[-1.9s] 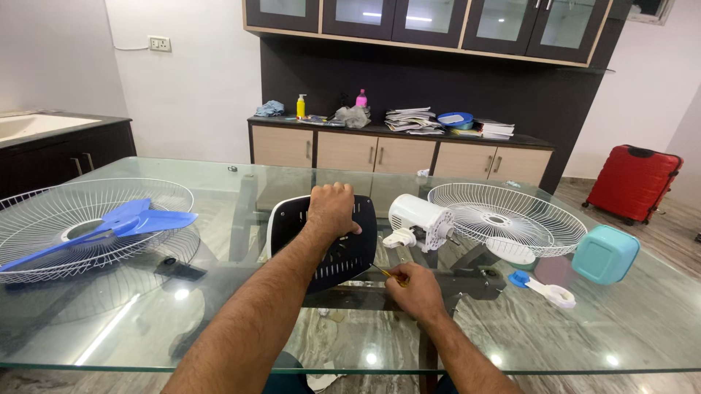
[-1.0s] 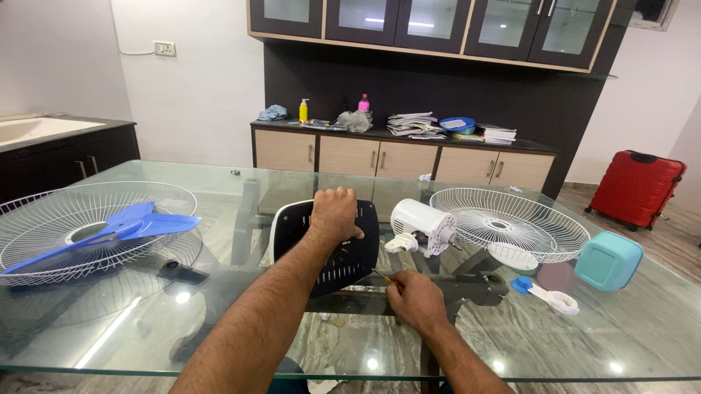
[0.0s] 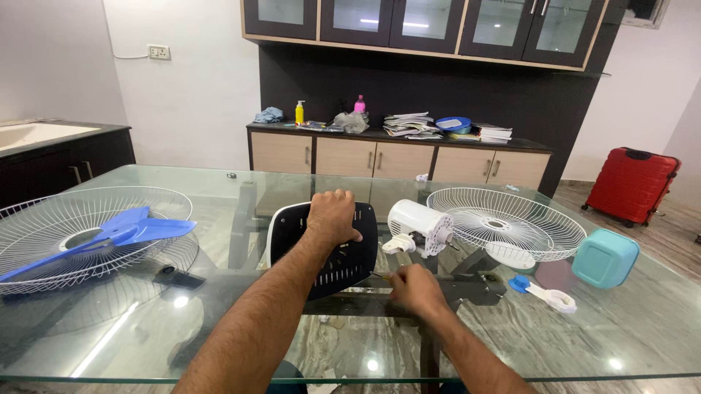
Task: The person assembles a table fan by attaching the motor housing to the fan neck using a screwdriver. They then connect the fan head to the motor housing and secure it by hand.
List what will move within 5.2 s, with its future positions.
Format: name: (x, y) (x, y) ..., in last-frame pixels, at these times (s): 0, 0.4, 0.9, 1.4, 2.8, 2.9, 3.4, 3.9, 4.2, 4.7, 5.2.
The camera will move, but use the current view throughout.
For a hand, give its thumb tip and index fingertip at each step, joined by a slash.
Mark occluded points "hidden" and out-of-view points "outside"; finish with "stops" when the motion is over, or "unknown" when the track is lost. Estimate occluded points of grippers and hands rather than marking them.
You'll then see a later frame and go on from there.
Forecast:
right hand: (392, 280)/(394, 287) (387, 285)/(390, 282) (390, 285)/(391, 287) (380, 287)/(390, 284) (385, 277)/(378, 279) (382, 280)/(379, 286) (386, 283)/(384, 282) (381, 280)/(382, 287) (388, 288)/(382, 274) stops

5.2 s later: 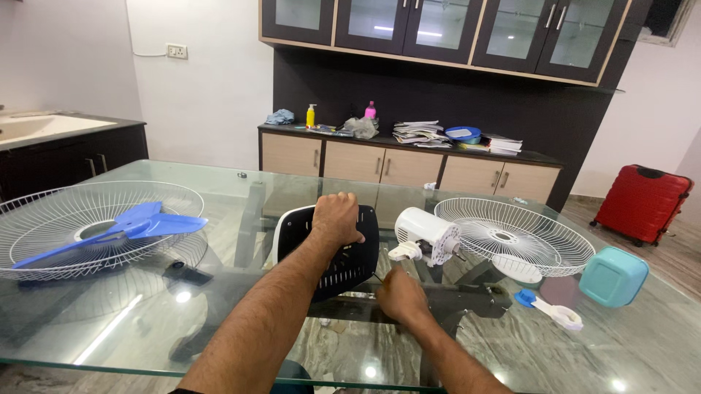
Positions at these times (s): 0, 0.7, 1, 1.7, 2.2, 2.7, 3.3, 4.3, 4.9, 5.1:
white fan base with neck and black underside: (329, 252) (327, 250) (324, 252) (325, 268) (327, 268) (325, 264) (320, 271) (366, 260) (367, 267) (369, 280)
yellow-handled screwdriver: (382, 282) (382, 284) (386, 292) (388, 290) (389, 292) (385, 298) (398, 288) (429, 272) stops
left hand: (362, 244)/(344, 209) (364, 241)/(347, 210) (368, 231)/(342, 212) (366, 243)/(349, 221) (365, 245)/(349, 222) (368, 246)/(353, 222) (370, 226)/(351, 202) (332, 305)/(357, 272) (349, 294)/(330, 261) (366, 304)/(333, 273)
right hand: (385, 289)/(390, 283) (385, 281)/(378, 287) (385, 300)/(390, 296) (384, 293)/(385, 296) (387, 290)/(390, 287) (379, 296)/(378, 304) (387, 289)/(388, 296) (409, 280)/(412, 280) (403, 287)/(407, 284) (411, 289)/(416, 273)

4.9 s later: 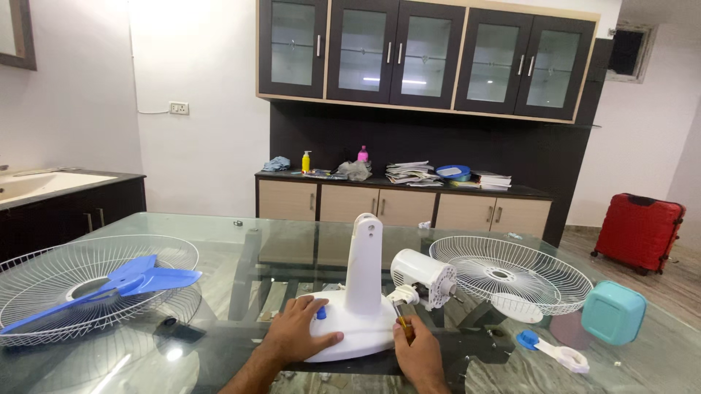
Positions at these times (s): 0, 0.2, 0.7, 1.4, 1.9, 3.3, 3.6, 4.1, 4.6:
white fan base with neck and black underside: (359, 308) (361, 321) (361, 329) (360, 326) (353, 310) (460, 282) (464, 287) (480, 297) (500, 303)
yellow-handled screwdriver: (405, 324) (409, 322) (436, 310) (465, 330) stops
white fan motor housing: (423, 278) (423, 278) (423, 278) (423, 278) (423, 278) (423, 278) (423, 278) (405, 279) (416, 277)
left hand: (341, 338)/(322, 303) (358, 349)/(325, 316) (356, 334)/(336, 319) (363, 333)/(335, 316) (365, 293)/(344, 280) (382, 328)/(377, 325) (373, 314)/(368, 299) (408, 316)/(394, 269) (395, 298)/(387, 275)
right hand: (397, 327)/(402, 323) (405, 329)/(409, 311) (434, 319)/(440, 311) (413, 327)/(420, 325) (427, 322)/(422, 317) (473, 327)/(477, 318) (474, 334)/(482, 323) (490, 349)/(504, 335) (509, 351)/(519, 341)

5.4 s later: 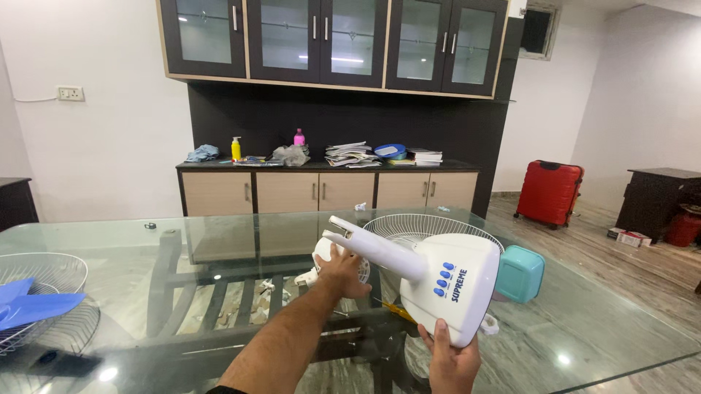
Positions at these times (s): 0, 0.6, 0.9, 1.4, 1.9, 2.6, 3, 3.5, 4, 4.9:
white fan base with neck and black underside: (434, 276) (434, 279) (436, 279) (431, 271) (408, 269) (407, 275) (404, 271) (406, 272) (407, 276) (399, 271)
white fan motor housing: (341, 264) (325, 267) (297, 264) (234, 290) (208, 322) (202, 326) (184, 336) (212, 312) (216, 316) (221, 319)
left hand: (369, 292)/(365, 245) (321, 284)/(335, 249) (291, 284)/(302, 248) (210, 317)/(246, 274) (152, 349)/(203, 292) (219, 357)/(231, 291) (221, 355)/(210, 299) (217, 325)/(191, 296) (226, 331)/(201, 298) (223, 282)/(205, 283)
right hand: (443, 321)/(451, 311) (444, 324)/(453, 315) (445, 325)/(454, 314) (446, 313)/(457, 298) (427, 312)/(443, 296) (429, 310)/(445, 296) (429, 309)/(446, 293) (430, 308)/(447, 292) (430, 309)/(446, 295) (423, 308)/(435, 291)

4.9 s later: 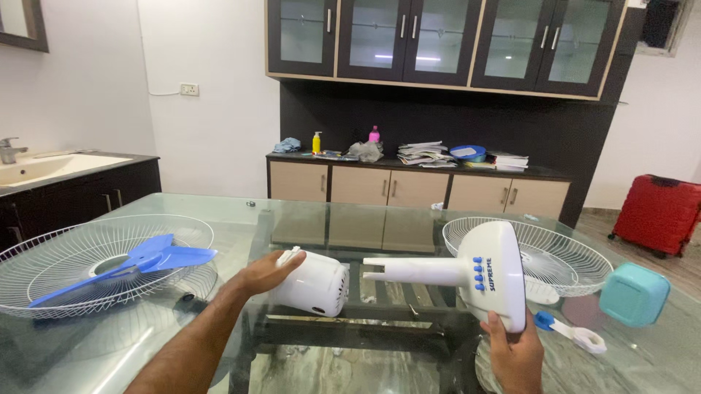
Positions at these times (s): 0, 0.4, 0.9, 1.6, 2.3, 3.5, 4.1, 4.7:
white fan motor housing: (310, 283) (313, 284) (320, 289) (330, 286) (341, 272) stops
left hand: (303, 255)/(286, 255) (312, 277)/(293, 267) (314, 325)/(286, 264) (314, 309)/(300, 251) (325, 305)/(313, 244) (340, 291)/(342, 269) (337, 302)/(346, 275) (338, 289)/(341, 264)

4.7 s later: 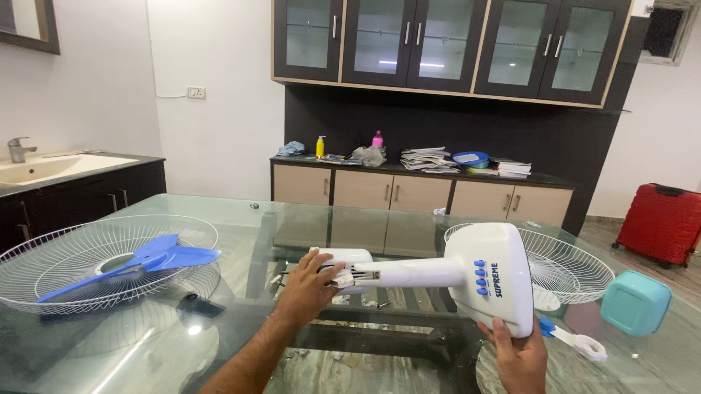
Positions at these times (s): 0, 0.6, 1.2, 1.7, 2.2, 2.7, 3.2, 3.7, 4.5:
white fan motor housing: (340, 270) (342, 270) (338, 266) (340, 272) (341, 271) (317, 277) (316, 278) (319, 272) (302, 273)
left hand: (339, 290)/(342, 266) (338, 287)/(340, 266) (351, 288)/(349, 263) (368, 315)/(363, 276) (354, 283)/(349, 255) (331, 270)/(315, 250) (339, 271)/(318, 255) (351, 294)/(353, 287) (342, 288)/(333, 272)
right hand: (498, 318)/(508, 303) (499, 319)/(509, 306) (506, 317)/(520, 305) (507, 315)/(519, 307) (507, 316)/(521, 310) (501, 316)/(514, 305) stops

